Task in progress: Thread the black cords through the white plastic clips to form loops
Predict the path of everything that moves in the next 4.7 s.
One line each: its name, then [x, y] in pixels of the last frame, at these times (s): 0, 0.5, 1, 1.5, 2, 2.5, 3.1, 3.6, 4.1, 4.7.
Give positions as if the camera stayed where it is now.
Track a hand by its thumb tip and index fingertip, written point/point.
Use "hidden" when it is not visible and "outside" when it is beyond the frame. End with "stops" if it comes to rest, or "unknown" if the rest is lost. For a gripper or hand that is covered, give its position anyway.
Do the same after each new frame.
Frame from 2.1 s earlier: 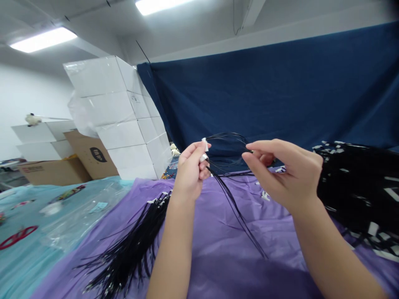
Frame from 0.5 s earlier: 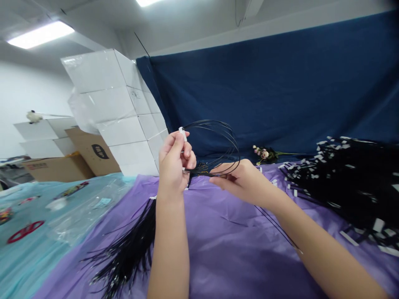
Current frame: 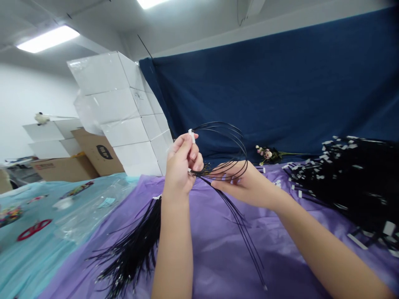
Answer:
black cord bundle with white clips: [219, 166] [230, 168] [231, 169] [227, 170] [220, 167] [216, 167] [197, 167] [184, 167] [214, 165] [221, 165]
left hand: [194, 132]/[197, 137] [203, 133]/[208, 139] [203, 132]/[208, 138] [201, 134]/[209, 137] [200, 136]/[208, 137] [198, 137]/[207, 136] [186, 135]/[192, 134] [171, 135]/[177, 135] [190, 133]/[196, 137] [197, 135]/[205, 137]
right hand: [214, 183]/[207, 181] [215, 183]/[213, 189] [215, 183]/[209, 187] [212, 180]/[214, 189] [211, 178]/[216, 189] [208, 181]/[218, 190] [212, 205]/[215, 206] [213, 208]/[213, 203] [211, 180]/[207, 174] [211, 178]/[210, 178]

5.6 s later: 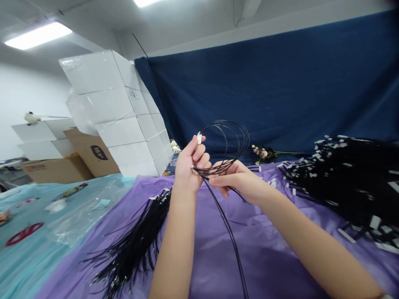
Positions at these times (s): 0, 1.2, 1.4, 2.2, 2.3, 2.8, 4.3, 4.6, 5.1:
black cord bundle with white clips: [219, 164] [222, 168] [221, 169] [223, 168] [224, 168] [204, 165] [221, 173] stops
left hand: [196, 135]/[203, 139] [198, 137]/[206, 141] [198, 136]/[205, 142] [198, 134]/[202, 141] [199, 133]/[203, 141] [177, 134]/[182, 140] [199, 135]/[203, 141] [201, 136]/[206, 141] [203, 136]/[207, 142]
right hand: [208, 183]/[209, 183] [208, 185]/[212, 185] [209, 183]/[213, 182] [207, 174]/[213, 176] [208, 173]/[213, 176] [228, 184]/[219, 174] [232, 159]/[231, 158] [234, 163]/[230, 163] [234, 163]/[230, 162]

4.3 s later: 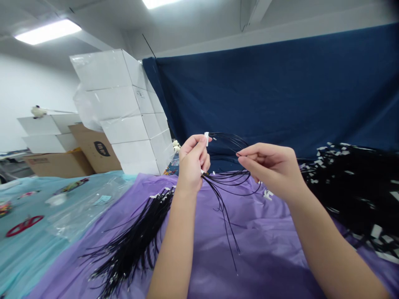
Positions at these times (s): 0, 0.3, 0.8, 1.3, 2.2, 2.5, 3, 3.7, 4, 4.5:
black cord bundle with white clips: [227, 173] [227, 174] [227, 174] [228, 176] [228, 177] [227, 178] [227, 181] [239, 187] [240, 190] [243, 191]
left hand: [207, 135]/[211, 141] [209, 136]/[213, 141] [211, 137]/[215, 143] [211, 137]/[216, 145] [212, 137]/[215, 147] [212, 137]/[215, 147] [214, 136]/[215, 147] [232, 142]/[232, 154] [234, 142]/[233, 154] [236, 143]/[235, 156]
right hand: [239, 159]/[238, 159] [240, 164]/[236, 164] [241, 165]/[236, 163] [243, 161]/[239, 161] [245, 159]/[245, 167] [244, 160]/[244, 168] [241, 162]/[239, 168] [240, 158]/[241, 164] stops

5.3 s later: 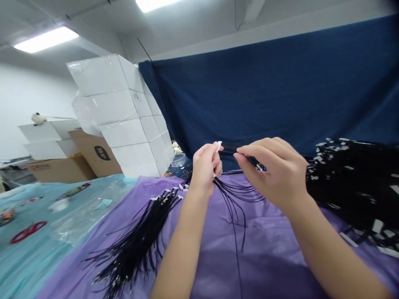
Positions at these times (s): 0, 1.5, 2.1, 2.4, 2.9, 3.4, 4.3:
black cord bundle with white clips: [233, 181] [218, 166] [230, 167] [230, 171] [231, 171] [231, 171] [236, 173]
left hand: [219, 142]/[222, 151] [195, 141]/[197, 146] [210, 140]/[209, 146] [212, 140]/[212, 147] [211, 139]/[213, 146] [211, 139]/[213, 146] [218, 138]/[219, 146]
right hand: [240, 156]/[240, 157] [247, 147]/[241, 143] [270, 129]/[269, 132] [241, 161]/[246, 158] [244, 164]/[247, 165] [245, 164]/[247, 164] [244, 158]/[247, 164]

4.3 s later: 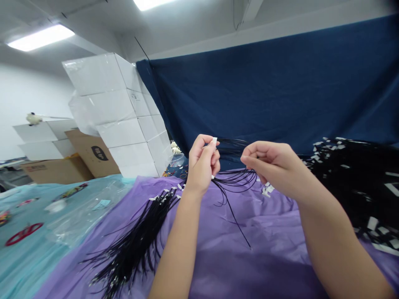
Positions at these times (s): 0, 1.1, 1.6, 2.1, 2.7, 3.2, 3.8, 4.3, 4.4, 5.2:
black cord bundle with white clips: [233, 173] [235, 183] [229, 173] [207, 166] [203, 166] [203, 167] [206, 165] [205, 163] [206, 163] [226, 165]
left hand: [216, 138]/[216, 146] [229, 143]/[227, 152] [213, 139]/[214, 146] [185, 142]/[188, 144] [187, 142]/[190, 143] [192, 141]/[193, 144] [193, 143]/[193, 145] [190, 145]/[189, 147] [189, 145]/[189, 146] [197, 135]/[202, 143]
right hand: [241, 157]/[244, 164] [237, 156]/[239, 166] [241, 151]/[240, 151] [227, 175]/[229, 180] [219, 195]/[222, 200] [221, 200]/[223, 191] [241, 168]/[239, 174] [286, 135]/[271, 142] [303, 121]/[281, 135] [247, 162]/[247, 163]

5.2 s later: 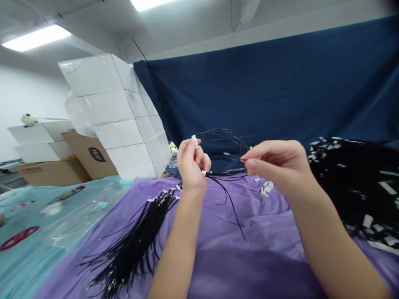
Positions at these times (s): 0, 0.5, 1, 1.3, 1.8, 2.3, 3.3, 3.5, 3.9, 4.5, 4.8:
black cord bundle with white clips: [223, 166] [229, 171] [230, 171] [229, 171] [229, 172] [229, 172] [233, 177] [232, 177] [233, 178] [233, 181] [232, 181]
left hand: [194, 136]/[199, 144] [208, 138]/[215, 143] [210, 138]/[217, 144] [209, 138]/[216, 143] [208, 138]/[216, 143] [210, 138]/[217, 144] [215, 138]/[221, 146] stops
right hand: [243, 162]/[244, 163] [233, 157]/[230, 160] [233, 157]/[230, 160] [231, 157]/[228, 160] [229, 160]/[228, 162] [231, 156]/[229, 157] [236, 157]/[231, 160] [236, 158]/[231, 160] [236, 158]/[230, 162] [233, 159]/[229, 165] [233, 157]/[229, 163]

